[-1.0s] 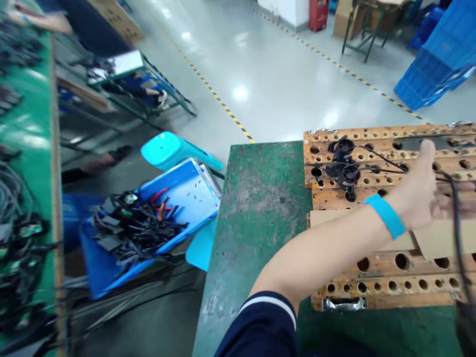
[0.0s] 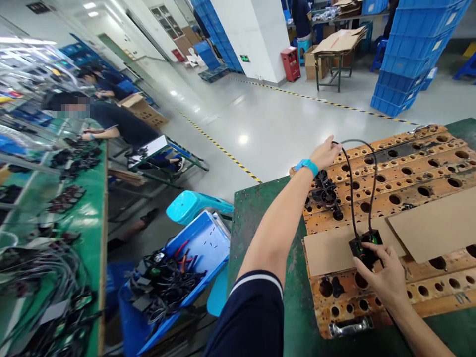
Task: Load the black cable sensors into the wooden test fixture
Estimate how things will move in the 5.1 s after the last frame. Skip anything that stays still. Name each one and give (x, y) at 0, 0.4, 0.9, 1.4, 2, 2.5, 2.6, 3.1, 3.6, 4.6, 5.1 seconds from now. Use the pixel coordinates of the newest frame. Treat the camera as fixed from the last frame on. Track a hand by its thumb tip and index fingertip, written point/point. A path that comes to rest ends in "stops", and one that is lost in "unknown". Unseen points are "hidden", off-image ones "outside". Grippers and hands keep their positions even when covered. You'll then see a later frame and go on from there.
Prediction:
first pair of black cable sensors with green circuit boxes: (348, 208) (349, 207) (342, 204) (341, 207) (340, 201) (343, 207) stops
left hand: (339, 147)/(335, 139) (356, 193)/(352, 188) (359, 255)/(350, 227) (347, 232)/(349, 231) (366, 231)/(365, 228) (339, 201)/(325, 188) (338, 200)/(326, 189) (344, 205)/(329, 188) (367, 250)/(366, 236) (378, 297)/(360, 262) outside
right hand: (357, 258)/(363, 245) (351, 255)/(356, 239) (374, 257)/(367, 244) (372, 255)/(367, 253) (352, 253)/(349, 251) (389, 273)/(385, 268) (395, 278)/(393, 273) (430, 332)/(433, 315) outside (418, 253)/(415, 229) unknown

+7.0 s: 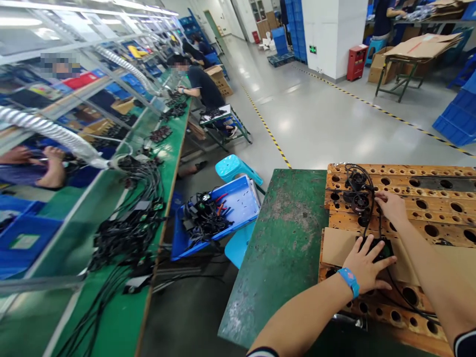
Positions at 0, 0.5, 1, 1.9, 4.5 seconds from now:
left hand: (395, 289)/(397, 257) outside/(219, 339) outside outside outside

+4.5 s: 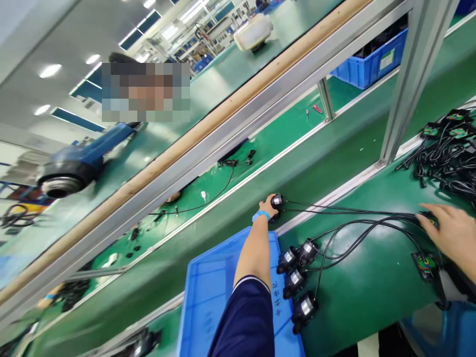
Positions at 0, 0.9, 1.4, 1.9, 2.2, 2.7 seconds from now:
second pair of black cable sensors with green circuit boxes: (350, 210) (372, 193) (370, 194) (377, 194) (375, 191) (366, 189)
left hand: (278, 210)/(273, 196) (302, 215)/(298, 205) (299, 213)/(299, 204) (312, 226)/(306, 214) (318, 236)/(309, 222) (312, 224)/(302, 213)
right hand: (417, 218)/(419, 208) (301, 227)/(305, 228) (315, 231)/(311, 233) (326, 228)/(324, 231) (436, 220)/(439, 213) (450, 219)/(443, 209)

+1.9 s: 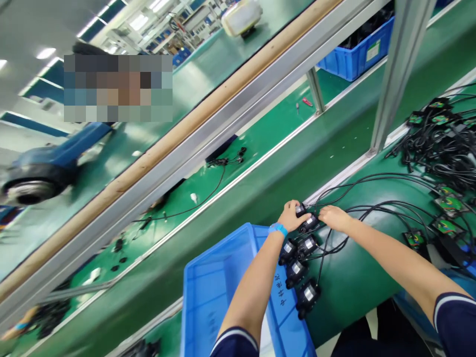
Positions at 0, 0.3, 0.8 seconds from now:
second pair of black cable sensors with green circuit boxes: (368, 181) (366, 179) (358, 178)
left hand: (309, 217)/(302, 207) (315, 226)/(306, 214) (309, 215)/(298, 206)
right hand: (322, 219)/(320, 221) (422, 200)/(425, 194) (434, 199)/(427, 191)

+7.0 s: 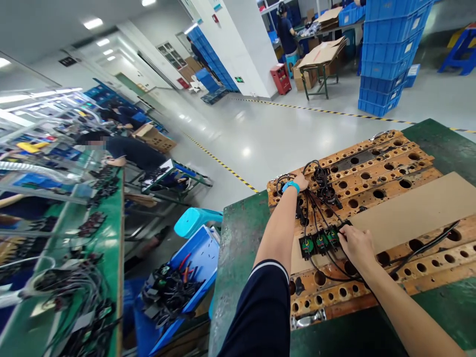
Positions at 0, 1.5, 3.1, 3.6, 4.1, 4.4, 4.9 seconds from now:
left hand: (307, 157)/(307, 162) (344, 220)/(344, 221) (356, 236)/(352, 218) outside/(269, 331) outside outside outside
right hand: (343, 231)/(344, 234) (343, 242)/(344, 245) (459, 243)/(461, 237) unknown

